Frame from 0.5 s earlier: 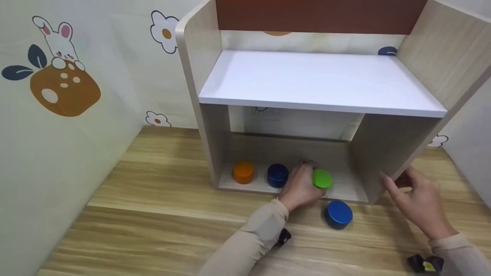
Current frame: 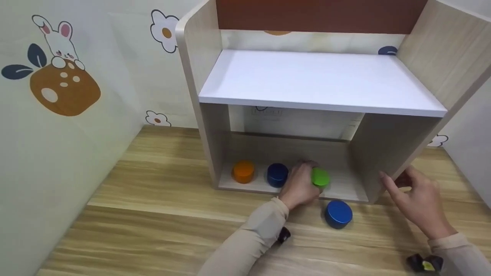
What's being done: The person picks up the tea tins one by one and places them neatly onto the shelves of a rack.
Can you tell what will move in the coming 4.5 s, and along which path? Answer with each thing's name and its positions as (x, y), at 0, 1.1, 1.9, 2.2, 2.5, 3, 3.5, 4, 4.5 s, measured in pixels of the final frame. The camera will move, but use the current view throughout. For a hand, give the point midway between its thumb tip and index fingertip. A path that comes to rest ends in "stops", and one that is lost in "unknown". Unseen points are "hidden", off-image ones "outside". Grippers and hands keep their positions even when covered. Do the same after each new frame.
blue round tea tin: (338, 214) (338, 214) (338, 214) (338, 214) (338, 214) (341, 214) (342, 214) (347, 203) (356, 188)
left hand: (317, 183) (316, 180) (340, 187) (348, 204) (347, 210) (342, 217) (340, 217) (346, 205) (355, 191)

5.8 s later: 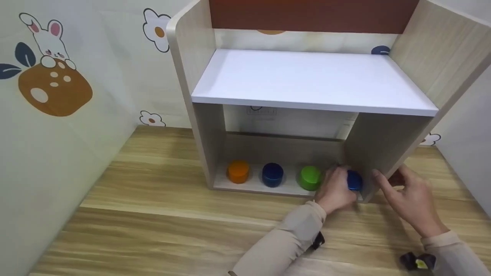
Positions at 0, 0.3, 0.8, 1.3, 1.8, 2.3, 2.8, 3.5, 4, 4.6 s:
left hand: (351, 186) (350, 187) (349, 187) (349, 182) (348, 173) (327, 165) (301, 169) (263, 167) (248, 166) (237, 168)
right hand: (376, 173) (375, 174) (374, 173) (375, 175) (375, 173) (375, 175) (375, 174) (376, 175) (376, 174) (397, 167)

